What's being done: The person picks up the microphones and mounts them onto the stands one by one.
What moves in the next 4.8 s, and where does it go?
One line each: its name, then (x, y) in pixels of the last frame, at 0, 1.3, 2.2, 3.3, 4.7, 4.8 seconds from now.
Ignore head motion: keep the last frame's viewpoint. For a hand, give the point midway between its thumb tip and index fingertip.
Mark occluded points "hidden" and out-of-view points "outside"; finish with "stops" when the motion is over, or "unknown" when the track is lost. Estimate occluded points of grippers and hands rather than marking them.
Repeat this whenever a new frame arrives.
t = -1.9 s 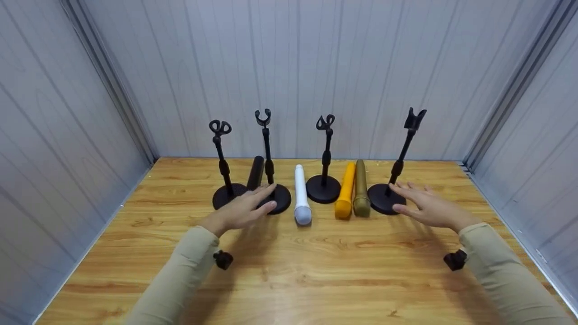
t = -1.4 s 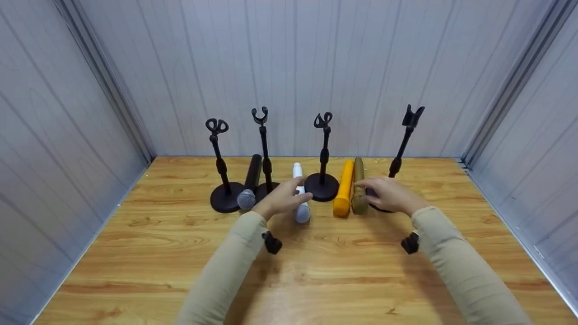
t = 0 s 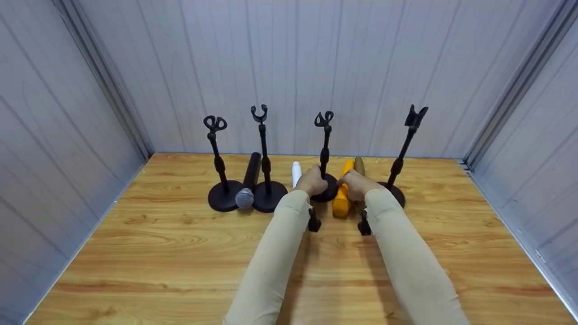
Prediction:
yellow microphone: (343, 190) (341, 192) (351, 175) (353, 127) (336, 130) (336, 130)
black microphone stand: (324, 160) (323, 165) (324, 177) (328, 188) (329, 192) (329, 192)
left hand: (319, 175) (316, 181) (321, 190) (330, 186) (331, 193) (331, 193)
right hand: (342, 187) (336, 194) (340, 177) (341, 128) (317, 146) (318, 147)

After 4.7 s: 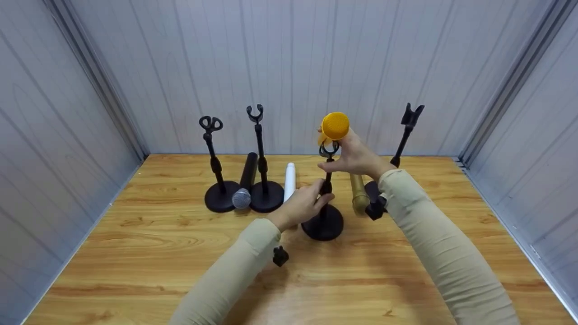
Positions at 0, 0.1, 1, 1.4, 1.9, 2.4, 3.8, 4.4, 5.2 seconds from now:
left hand: (328, 192) (328, 192) (328, 191) (328, 192) (327, 192) (328, 192) (329, 180) stops
right hand: (314, 146) (315, 146) (319, 149) (318, 150) (320, 148) (319, 150) (335, 192) (321, 214) (318, 212)

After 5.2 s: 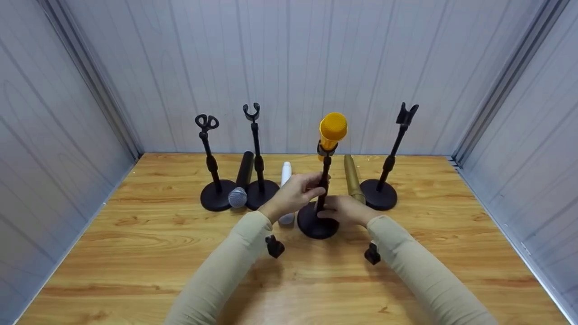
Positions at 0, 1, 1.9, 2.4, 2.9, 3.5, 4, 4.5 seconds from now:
yellow microphone: (331, 135) (331, 135) (329, 136) (331, 137) (330, 139) (327, 141) (332, 129) (334, 116)
left hand: (326, 183) (327, 187) (326, 185) (325, 186) (325, 184) (327, 183) (328, 173) (329, 163)

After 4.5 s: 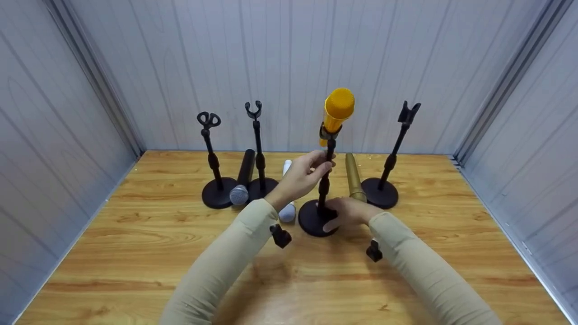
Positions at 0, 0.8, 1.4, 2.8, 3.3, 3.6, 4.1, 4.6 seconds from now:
right hand: (319, 217) (319, 215) (317, 200) (319, 184) stops

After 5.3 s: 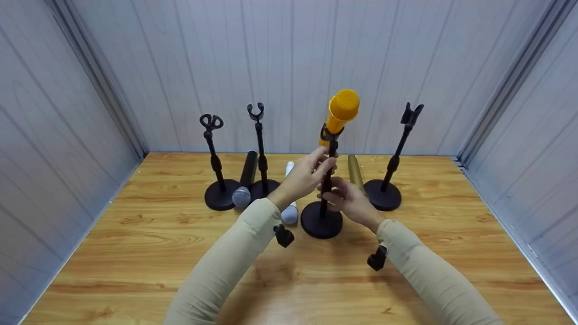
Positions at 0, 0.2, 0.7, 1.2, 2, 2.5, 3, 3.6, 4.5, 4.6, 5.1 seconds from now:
yellow microphone: (339, 116) (338, 116) (340, 116) (337, 115) (337, 116) (337, 116) (337, 116) (335, 105) (332, 95) stops
black microphone stand: (326, 185) (326, 185) (326, 185) (327, 185) (327, 185) (327, 186) (327, 185) (326, 173) (324, 160) stops
left hand: (334, 158) (334, 158) (333, 158) (333, 158) (320, 179) (315, 213) (316, 222) (316, 207) (314, 190) stops
right hand: (319, 187) (319, 188) (319, 188) (319, 189) (325, 202) (323, 222) (327, 220) (326, 208) (325, 194) stops

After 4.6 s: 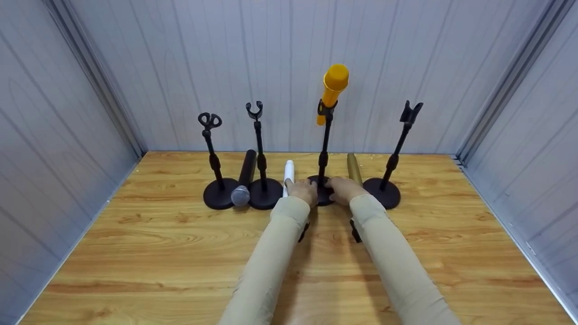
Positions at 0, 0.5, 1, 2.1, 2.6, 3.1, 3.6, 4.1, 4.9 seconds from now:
white microphone: (288, 181) (288, 181) (288, 181) (288, 181) (288, 181) (288, 181) (288, 181) (278, 190) (289, 198)
left hand: (313, 188) (312, 186) (313, 187) (312, 188) (302, 191) (267, 189) (260, 171) (261, 169) (263, 174)
right hand: (324, 191) (324, 190) (325, 189) (323, 186) (319, 187) (309, 190) (287, 194) (282, 197) (284, 202)

